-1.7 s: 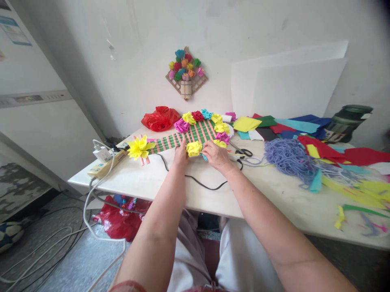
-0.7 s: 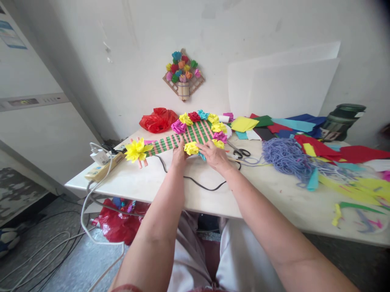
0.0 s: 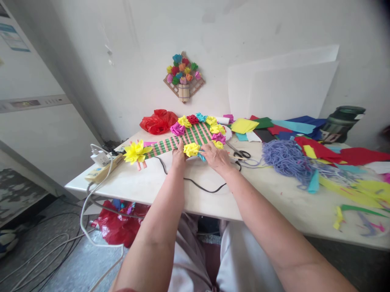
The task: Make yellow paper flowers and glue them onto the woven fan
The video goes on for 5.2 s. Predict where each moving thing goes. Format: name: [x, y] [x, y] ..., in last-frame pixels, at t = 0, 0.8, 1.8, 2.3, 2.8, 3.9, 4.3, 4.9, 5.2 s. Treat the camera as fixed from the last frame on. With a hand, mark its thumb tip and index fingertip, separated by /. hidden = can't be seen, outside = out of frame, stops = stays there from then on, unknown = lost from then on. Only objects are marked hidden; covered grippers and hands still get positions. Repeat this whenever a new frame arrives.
right hand: [201, 152]/[202, 149] [212, 152]/[211, 151] [200, 149]/[200, 148] [201, 150]/[202, 147] [200, 150]/[201, 148] [200, 150]/[203, 139] stops

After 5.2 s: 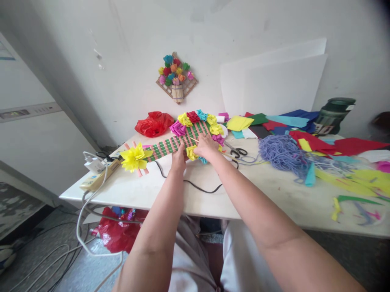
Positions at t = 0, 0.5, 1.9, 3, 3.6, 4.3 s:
woven fan with paper flowers: [183, 140] [182, 140] [183, 140] [182, 140] [176, 139] [173, 139]
thin wooden stick: [197, 141] [199, 141] [197, 145] [210, 149] hidden hidden
left hand: [184, 141]/[185, 142] [183, 141]/[183, 141] [184, 141]/[186, 142] [182, 142]/[183, 142] [174, 141]/[178, 142] [170, 141]/[174, 141]
right hand: [196, 149]/[199, 139] [196, 149]/[199, 139] [196, 150]/[197, 147] [195, 148]/[194, 145] [205, 143]/[205, 145] [207, 140]/[209, 139]

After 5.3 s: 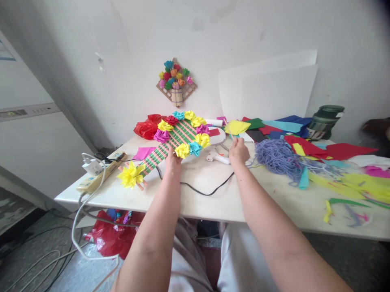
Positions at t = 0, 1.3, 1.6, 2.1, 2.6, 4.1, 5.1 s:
woven fan with paper flowers: [172, 141] [178, 143] [179, 144] [182, 143] [181, 143] [180, 141] [175, 143]
thin wooden stick: hidden [249, 158] [249, 158] [249, 158] [246, 155] [252, 149] [203, 159]
left hand: [170, 144]/[174, 144] [175, 147]/[178, 145] [176, 147]/[179, 146] [180, 146]/[184, 144] [180, 146]/[183, 144] [179, 145]/[182, 145] [174, 145]/[180, 144]
right hand: [235, 140]/[233, 142] [224, 151]/[224, 150] [219, 157]/[221, 154] [220, 152]/[221, 151] [235, 154]/[238, 154] [245, 144]/[245, 146] [201, 158]/[202, 160]

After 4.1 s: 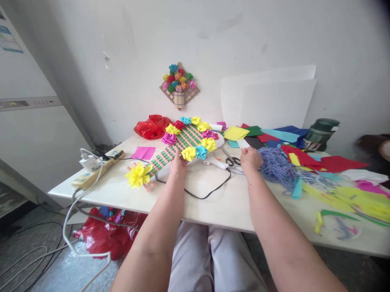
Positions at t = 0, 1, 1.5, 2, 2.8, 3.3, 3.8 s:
thin wooden stick: [249, 156] [200, 163] [199, 163] [198, 163] [196, 163] stops
right hand: [243, 151]/[243, 152] [198, 162]/[200, 163] [199, 163]/[201, 165] [199, 164]/[200, 166] [198, 166]/[198, 166] [198, 163]/[192, 156] [197, 164]/[189, 153]

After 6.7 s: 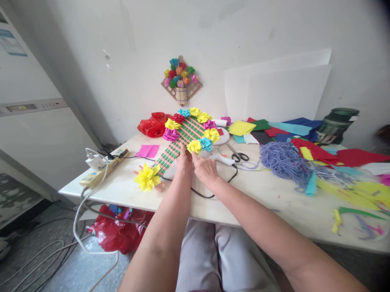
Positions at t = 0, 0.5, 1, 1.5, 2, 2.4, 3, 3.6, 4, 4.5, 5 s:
thin wooden stick: [202, 165] [202, 165] [201, 166] [201, 167] [201, 168] [204, 174] [201, 176] [202, 177] [205, 176] [206, 176] [205, 173]
right hand: [199, 161]/[193, 152] [200, 160]/[196, 153] [199, 161]/[193, 150] [198, 162]/[192, 150] [198, 162]/[193, 151] [197, 161]/[193, 151] [194, 159]/[191, 151] [193, 159]/[191, 152] [195, 159]/[190, 153] [196, 159]/[195, 157] [196, 159]/[195, 166]

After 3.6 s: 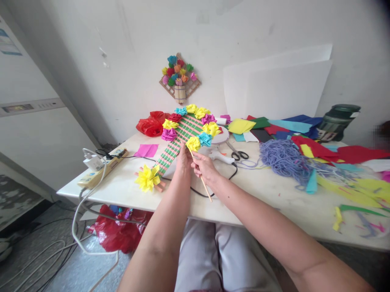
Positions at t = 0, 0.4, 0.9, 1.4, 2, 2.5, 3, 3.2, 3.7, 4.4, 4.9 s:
thin wooden stick: [201, 176] [205, 175] [206, 175] [204, 172] [203, 168] [201, 167] [201, 167] [201, 169] [203, 174] stops
left hand: [183, 141]/[189, 142] [186, 143]/[189, 143] [189, 145]/[190, 145] [187, 145]/[186, 148] [181, 142]/[186, 146] stops
right hand: [192, 158]/[190, 151] [194, 158]/[189, 152] [195, 158]/[194, 156] [195, 158]/[195, 165] [197, 159]/[197, 157] [199, 161]/[192, 151] [198, 162]/[193, 150] [198, 163]/[193, 149] [195, 157]/[191, 149] [193, 157]/[191, 157] [194, 160]/[193, 150]

